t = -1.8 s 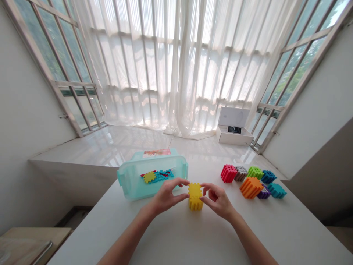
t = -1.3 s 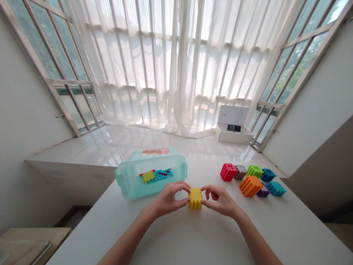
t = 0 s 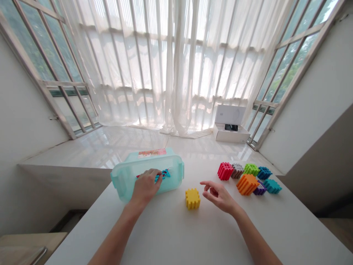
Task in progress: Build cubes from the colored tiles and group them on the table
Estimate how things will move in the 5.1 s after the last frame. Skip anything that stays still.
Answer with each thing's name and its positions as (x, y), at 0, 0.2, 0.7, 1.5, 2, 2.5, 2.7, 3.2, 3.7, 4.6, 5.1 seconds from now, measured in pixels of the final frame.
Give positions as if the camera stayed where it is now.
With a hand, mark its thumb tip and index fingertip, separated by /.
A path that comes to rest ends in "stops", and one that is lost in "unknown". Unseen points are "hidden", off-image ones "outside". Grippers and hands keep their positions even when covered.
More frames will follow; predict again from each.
yellow toothed tile: (149, 177) (150, 177) (152, 177) (188, 192) (190, 194) (193, 190) (194, 189) (193, 193) (193, 195) (192, 195) (196, 195)
left hand: (161, 176)/(162, 176) (152, 180)/(153, 177) (151, 180)/(153, 174) (187, 200)/(188, 186) (192, 202)/(193, 191) (190, 200)/(190, 188) (188, 195)/(188, 189) (186, 200)/(189, 193) (187, 201)/(189, 198) (187, 216)/(192, 183) (190, 209)/(194, 183)
right hand: (203, 193)/(200, 186) (201, 194)/(199, 186) (200, 195)/(198, 187) (197, 200)/(196, 189) (196, 200)/(193, 189) (200, 195)/(198, 186) (200, 193)/(198, 186) (200, 199)/(197, 191) (200, 201)/(197, 192) (211, 186)/(208, 179) (212, 233)/(209, 223)

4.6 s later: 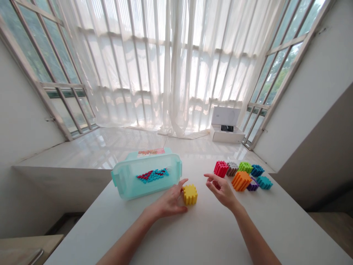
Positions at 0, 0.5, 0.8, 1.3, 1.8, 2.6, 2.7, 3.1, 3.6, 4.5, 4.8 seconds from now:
yellow tile stack: (190, 195) (194, 196) (207, 193) (226, 184) stops
yellow toothed tile: (190, 191) (193, 190) (206, 187) (225, 180) stops
teal tile stack: (264, 183) (264, 183) (264, 183) (264, 183) (264, 183) (263, 183) (263, 182) (263, 183) (264, 216) (188, 194) (187, 195)
teal toothed tile: hidden hidden hidden hidden hidden hidden hidden hidden (264, 213) (186, 191) (178, 183)
left hand: (185, 211)/(190, 181) (188, 205)/(191, 181) (202, 203)/(203, 180) (220, 193)/(219, 176) (221, 192)/(219, 176) (194, 196)/(194, 185) (195, 197)/(194, 186) (195, 198)/(195, 188) (197, 201)/(198, 195) (186, 198)/(189, 188) (178, 186)/(178, 180)
right hand: (207, 182)/(204, 177) (208, 226)/(205, 218) (205, 229)/(202, 220) (206, 232)/(203, 223) (206, 230)/(204, 223) (262, 186)/(266, 178) (259, 185)/(264, 177) (258, 184)/(263, 179) (260, 220)/(265, 210) (188, 203)/(187, 188) (188, 203)/(186, 191)

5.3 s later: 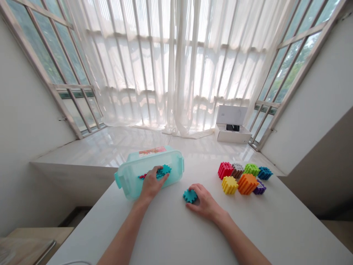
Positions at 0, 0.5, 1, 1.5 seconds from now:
left hand: (167, 174)/(163, 169) (168, 174)/(166, 169) (167, 170)/(164, 165) (176, 182)/(176, 184)
right hand: (190, 205)/(188, 193) (189, 206)/(186, 193) (190, 203)/(188, 191) (190, 199)/(191, 186)

